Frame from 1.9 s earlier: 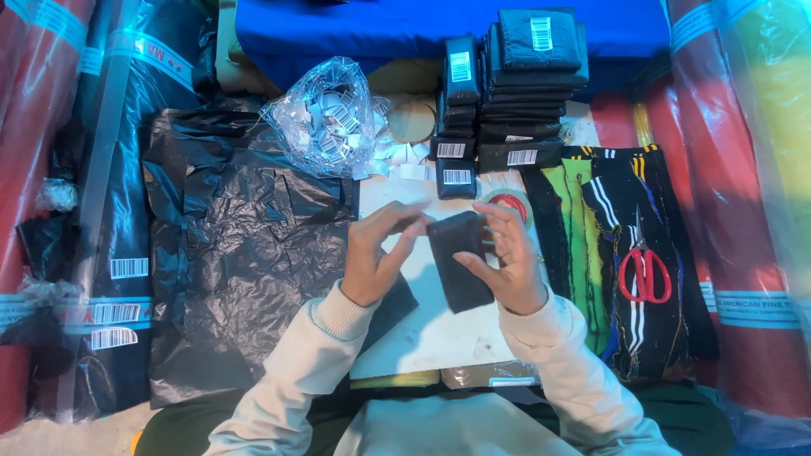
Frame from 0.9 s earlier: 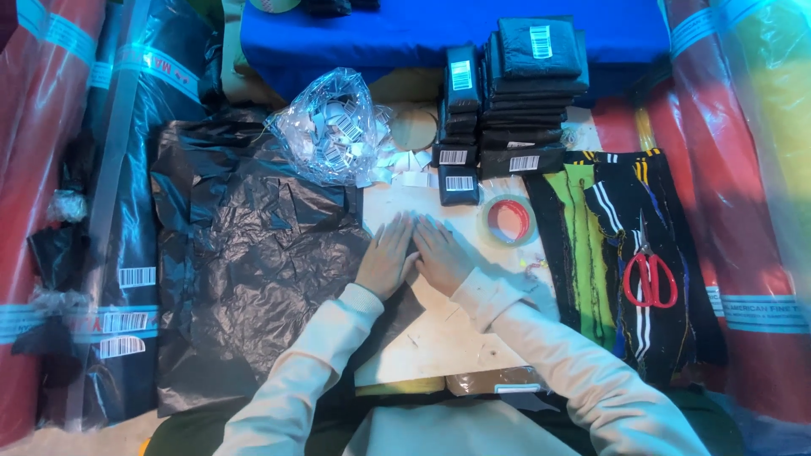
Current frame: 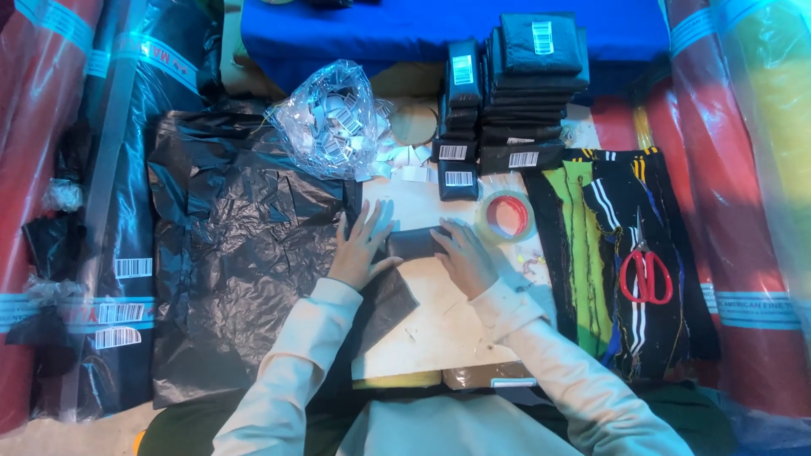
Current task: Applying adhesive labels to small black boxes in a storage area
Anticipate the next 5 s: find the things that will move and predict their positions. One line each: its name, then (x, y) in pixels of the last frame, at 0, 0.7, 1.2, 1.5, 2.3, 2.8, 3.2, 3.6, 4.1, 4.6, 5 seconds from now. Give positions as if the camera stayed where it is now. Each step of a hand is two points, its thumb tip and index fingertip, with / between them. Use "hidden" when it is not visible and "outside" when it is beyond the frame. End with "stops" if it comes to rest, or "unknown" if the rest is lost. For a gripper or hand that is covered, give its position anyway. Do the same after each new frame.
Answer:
white barcode label: hidden hidden hidden hidden hidden (350, 163) (444, 242) (444, 234) (442, 235) (436, 231) (435, 232)
crinkled black plastic sheet: (289, 266) (281, 265) (279, 264) (271, 266) stops
left hand: (402, 259)/(392, 223) (369, 245)/(350, 212) (364, 242)/(353, 211) (356, 232)/(347, 212) (326, 146)/(329, 133) (344, 159)/(346, 158) (428, 233)/(426, 238) (448, 252)/(430, 245) (442, 251)/(437, 243) (431, 244)/(432, 242) (430, 245)/(431, 244)
right hand: (438, 256)/(432, 230) (446, 252)/(426, 243) (546, 268)/(543, 290) (578, 268)/(566, 270) (576, 269)/(559, 269) (562, 265)/(552, 260) (467, 238)/(459, 234) (454, 232)/(452, 235) (456, 231)/(452, 241) (443, 244)/(444, 236) (443, 246)/(441, 235)

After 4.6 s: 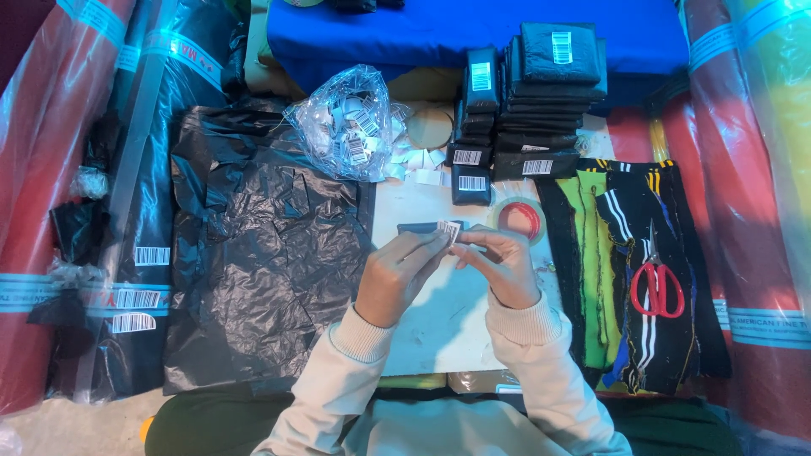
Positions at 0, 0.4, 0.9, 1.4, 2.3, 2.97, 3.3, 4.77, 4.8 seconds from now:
white barcode label: (449, 233) (448, 234) (444, 235) (444, 238) (418, 216) (412, 237) (428, 243) (435, 246) (435, 245)
white label backing paper: hidden hidden hidden hidden (373, 222) (402, 190) stops
left hand: (444, 245)/(445, 243) (443, 246)/(443, 245) (442, 248)/(442, 247) (444, 250)/(441, 250) (354, 232)/(360, 226) (413, 252)/(412, 253) (423, 249)/(405, 222) (417, 254)/(417, 257) (416, 253)/(416, 255)
right hand: (455, 246)/(456, 238) (454, 248)/(453, 238) (457, 252)/(452, 240) (456, 251)/(448, 244) (430, 219)/(433, 223) (421, 226)/(415, 228) (434, 245)/(432, 230) (451, 247)/(459, 237) (451, 247)/(459, 238)

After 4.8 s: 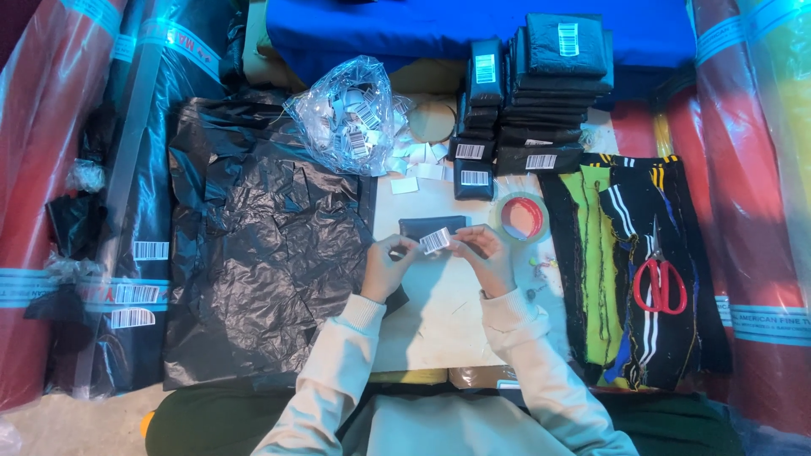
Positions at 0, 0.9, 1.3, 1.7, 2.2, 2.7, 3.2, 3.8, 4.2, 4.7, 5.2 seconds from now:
small black wrapped box: (431, 231) (431, 231) (431, 231) (431, 231) (431, 231) (431, 231) (431, 231) (431, 231) (431, 231) (434, 232) (459, 171)
white barcode label: (435, 241) (432, 229) (432, 230) (430, 230) (430, 229) (430, 229) (430, 229) (430, 229) (430, 229) (430, 232) (460, 170)
left hand: (415, 248)/(416, 251) (415, 229)/(411, 233) (418, 231)/(413, 234) (420, 230)/(409, 234) (413, 245)/(405, 218) (408, 255)/(405, 206) (430, 265)/(423, 226) (422, 252)/(418, 219) (421, 255)/(414, 216) (424, 256)/(414, 217) (426, 257)/(407, 216)
right hand: (450, 243)/(458, 234) (446, 229)/(452, 222) (446, 230)/(451, 223) (444, 230)/(449, 223) (428, 262)/(420, 227) (446, 267)/(441, 226) (444, 268)/(442, 225) (443, 266)/(440, 225) (441, 268)/(443, 227) (436, 251)/(441, 230) (468, 191)/(473, 150)

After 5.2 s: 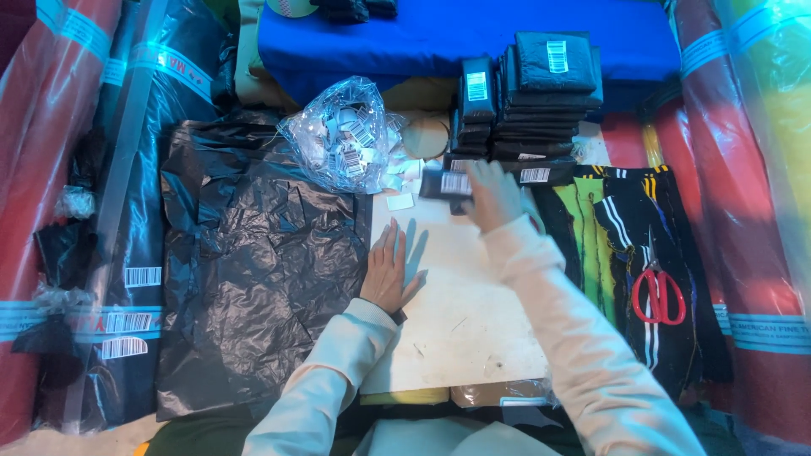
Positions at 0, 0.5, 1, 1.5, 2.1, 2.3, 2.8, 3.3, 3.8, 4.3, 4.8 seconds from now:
crinkled black plastic sheet: (283, 275) (283, 275) (283, 275) (283, 275) (301, 262) (302, 259) (296, 266) (309, 265) (319, 260) (328, 255) (329, 254)
left hand: (423, 271)/(403, 231) (423, 269)/(407, 228) (419, 269)/(406, 230) (381, 255)/(379, 233) (365, 253)/(351, 226) (350, 247)/(334, 216) (248, 261)/(232, 246) (379, 274)/(354, 243) (408, 263)/(396, 225) stops
right hand: (463, 204)/(467, 163) (469, 186)/(461, 175) (457, 208)/(455, 181) (512, 291)/(517, 280) (575, 304)/(579, 303) (572, 305)/(576, 303) (567, 306)/(569, 303) (566, 308)/(570, 304) (537, 303)/(539, 299) (426, 262)/(434, 239) (439, 248)/(434, 237)

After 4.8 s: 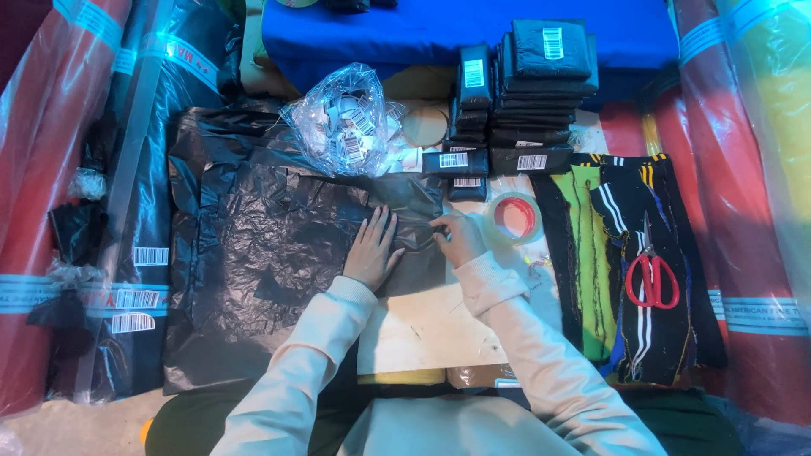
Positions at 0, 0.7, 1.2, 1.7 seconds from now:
left hand: (401, 248)/(396, 217) (396, 245)/(385, 210) (337, 232)/(316, 205) (336, 232)/(311, 203)
right hand: (436, 236)/(430, 225) (426, 267)/(419, 244) (430, 271)/(431, 245) (590, 265)/(624, 237)

